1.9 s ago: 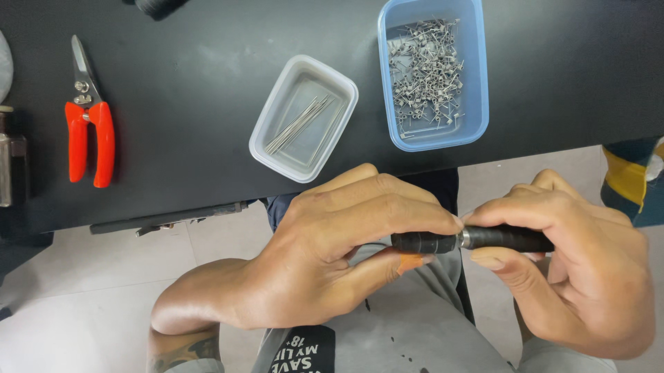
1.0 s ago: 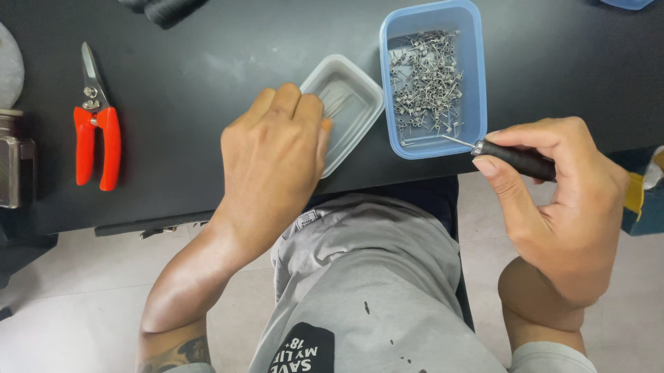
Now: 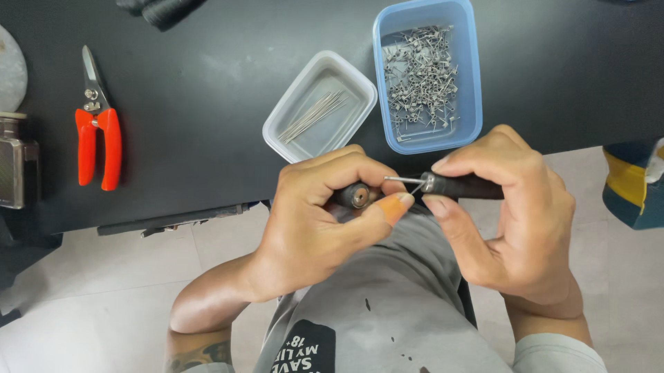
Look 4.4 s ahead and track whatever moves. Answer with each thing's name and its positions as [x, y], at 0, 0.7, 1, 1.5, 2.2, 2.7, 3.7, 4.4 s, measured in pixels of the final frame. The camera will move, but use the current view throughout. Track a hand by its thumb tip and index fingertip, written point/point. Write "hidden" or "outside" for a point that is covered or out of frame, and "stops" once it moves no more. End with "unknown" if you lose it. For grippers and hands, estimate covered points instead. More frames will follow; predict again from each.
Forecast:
black-handled tool with thin metal rod: [460, 186] [466, 219] [479, 230] [495, 229] [503, 229] [505, 239] [500, 243] [502, 147]
thick black tape-wrapped winding handle: [351, 196] [422, 222] [427, 223] [438, 224] [415, 242] [417, 245] [419, 245] hidden
thin metal wire: [417, 189] [432, 194] [439, 197] [460, 249] hidden hidden hidden hidden
left hand: [405, 198]/[393, 200] [392, 252]/[447, 176] [408, 198]/[386, 256] [420, 246]/[439, 223] [417, 240]/[455, 216] [430, 263]/[457, 222] [427, 263]/[446, 226] [311, 107]/[296, 136]
right hand: [436, 189]/[456, 160] [423, 215]/[461, 198] [442, 211]/[465, 208] [468, 241]/[484, 188] [480, 251]/[454, 221] [483, 253]/[454, 220] [481, 259]/[471, 215] [472, 143]/[486, 132]

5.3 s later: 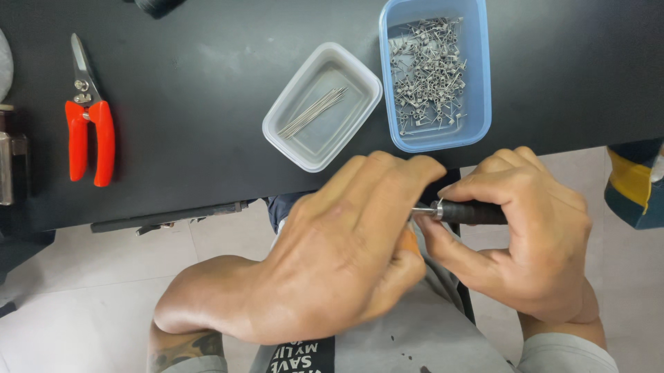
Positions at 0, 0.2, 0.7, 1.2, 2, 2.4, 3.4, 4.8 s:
black-handled tool with thin metal rod: [467, 212] [488, 220] [479, 226] [487, 222] [511, 237] [484, 249] [539, 157] [462, 198]
thick black tape-wrapped winding handle: hidden [427, 211] [424, 219] [432, 228] [425, 242] [438, 251] [356, 154] [362, 208]
thin metal wire: [440, 202] [436, 186] [442, 262] [458, 260] [451, 207] hidden hidden hidden
left hand: [393, 227]/[430, 168] [441, 225]/[461, 152] [404, 216]/[448, 224] [430, 254]/[422, 215] [447, 276]/[448, 207] [429, 245]/[456, 225] [381, 182]/[381, 145] [417, 208]/[408, 210]
right hand: [422, 209]/[457, 188] [435, 222]/[474, 199] [468, 239]/[433, 173] [469, 238]/[458, 177] [491, 243]/[454, 222] [500, 253]/[456, 216] [498, 170]/[514, 151] [449, 207]/[451, 180]

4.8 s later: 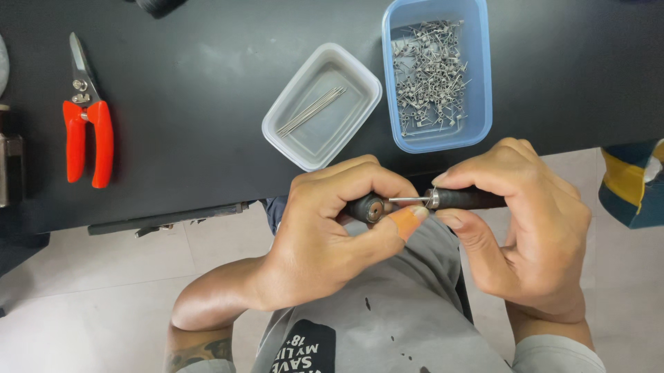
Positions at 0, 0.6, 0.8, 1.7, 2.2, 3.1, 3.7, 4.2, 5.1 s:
black-handled tool with thin metal rod: [464, 198] [468, 216] [498, 219] [493, 225] [485, 232] [501, 218] [531, 145] [487, 150] [476, 208]
thick black tape-wrapped winding handle: [364, 208] [414, 209] [441, 210] [452, 230] [446, 240] [424, 216] [340, 145] [318, 152] [422, 204]
thin metal wire: [427, 203] [448, 196] [454, 193] hidden hidden [455, 226] [462, 122] hidden hidden
left hand: [419, 208]/[411, 209] [408, 233]/[437, 174] [439, 196]/[439, 155] [440, 247]/[450, 208] [432, 233]/[460, 221] [443, 247]/[444, 213] [364, 170]/[366, 135] [338, 111]/[333, 127] [423, 236]/[468, 166]
right hand: [452, 207]/[452, 180] [423, 216]/[460, 194] [449, 209]/[470, 210] [487, 236]/[471, 169] [489, 241]/[450, 197] [465, 231]/[485, 200] [494, 153]/[511, 136] [462, 145]/[478, 131] [436, 204]/[463, 189]

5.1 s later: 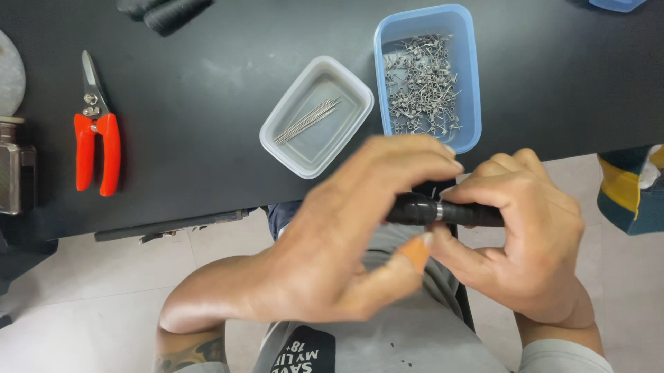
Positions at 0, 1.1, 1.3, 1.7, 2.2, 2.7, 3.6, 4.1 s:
black-handled tool with thin metal rod: [468, 214] [464, 220] [487, 224] [493, 224] [471, 241] [488, 241] [474, 153] [464, 199]
thick black tape-wrapped winding handle: [411, 210] [430, 225] [415, 218] [422, 243] [427, 242] [413, 245] [307, 155] [363, 212]
thin metal wire: [435, 195] [439, 251] [432, 193] hidden hidden hidden hidden hidden
left hand: [414, 241]/[453, 173] [406, 229]/[426, 208] [424, 259]/[421, 210] [402, 225]/[447, 234] [428, 254]/[450, 235] [424, 263]/[442, 229] [327, 118]/[320, 130] [412, 213]/[403, 211]
right hand: [430, 210]/[455, 196] [461, 230]/[424, 181] [473, 233]/[423, 224] [474, 243]/[439, 216] [482, 242]/[441, 207] [467, 258]/[465, 223] [451, 152]/[461, 137] [441, 207]/[451, 180]

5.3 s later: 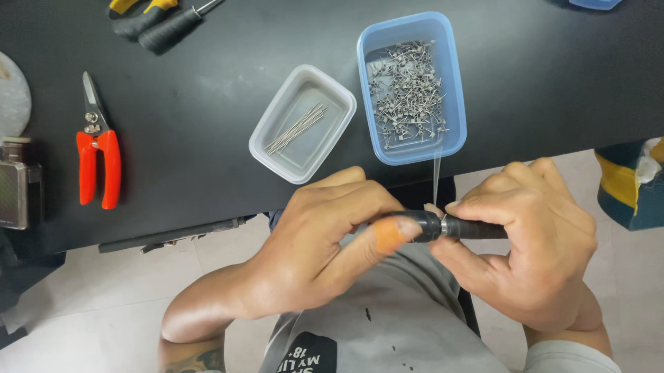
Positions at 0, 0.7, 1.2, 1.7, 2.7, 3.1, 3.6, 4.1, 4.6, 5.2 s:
black-handled tool with thin metal rod: [472, 229] [459, 224] [456, 239] [463, 247] [519, 157] [484, 167] [450, 200] [454, 221] [459, 234] [473, 226]
thick black tape-wrapped winding handle: [418, 225] [398, 234] [409, 248] [414, 253] [314, 154] [328, 180] [350, 220] [394, 219] [403, 236] [395, 244]
thin metal wire: [436, 181] [429, 270] [429, 265] hidden hidden hidden hidden hidden hidden hidden
thin metal wire: hidden hidden hidden hidden hidden hidden [408, 209] [418, 246] [428, 283] [433, 267]
left hand: [396, 221]/[371, 250] [405, 261]/[403, 215] [408, 267]/[412, 223] [407, 263]/[421, 230] [337, 176]/[340, 146] [297, 125]/[287, 152] [397, 217]/[385, 216] [392, 244]/[425, 178] [383, 227]/[422, 239] [409, 255]/[415, 201]
right hand: [432, 216]/[461, 214] [439, 238]/[437, 200] [452, 252]/[431, 196] [468, 260]/[438, 202] [480, 163]/[497, 146] [453, 162]/[470, 151] [431, 207]/[442, 182] [412, 223]/[439, 202] [444, 249]/[424, 175] [456, 245]/[421, 216]

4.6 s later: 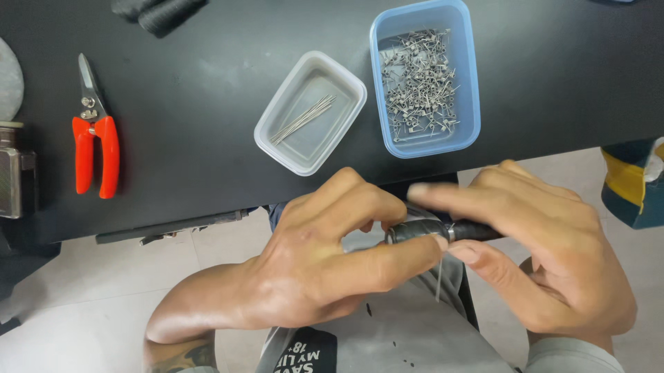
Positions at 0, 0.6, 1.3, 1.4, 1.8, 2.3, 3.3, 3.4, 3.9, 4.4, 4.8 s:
black-handled tool with thin metal rod: [472, 230] [488, 222] [490, 235] [478, 233] [491, 245] [487, 223] [450, 187] [453, 196] [479, 218] [479, 230] [487, 230]
thick black tape-wrapped winding handle: [415, 231] [408, 240] [415, 235] [425, 243] [414, 235] [400, 218] [353, 198] [358, 209] [423, 213] [420, 223] [417, 236]
thin metal wire: [439, 280] [445, 263] [452, 244] [452, 243] [451, 240] hidden hidden hidden hidden hidden hidden
thin metal wire: hidden hidden hidden hidden hidden hidden [412, 191] [416, 202] [432, 196] [440, 189] hidden
left hand: [394, 222]/[436, 234] [422, 252]/[431, 195] [421, 262]/[421, 240] [420, 261]/[438, 214] [431, 262]/[431, 249] [416, 246]/[425, 217] [400, 198]/[393, 202] [405, 207]/[399, 206] [416, 210]/[427, 153] [425, 246]/[419, 219] [384, 210]/[425, 261]
right hand: [457, 245]/[437, 169] [469, 241]/[433, 211] [466, 254]/[462, 225] [469, 247]/[452, 185] [471, 256]/[462, 236] [465, 243]/[470, 201] [429, 196]/[438, 168] [439, 204]/[438, 178] [429, 217]/[456, 191] [440, 227]/[462, 225] [466, 247]/[505, 129]

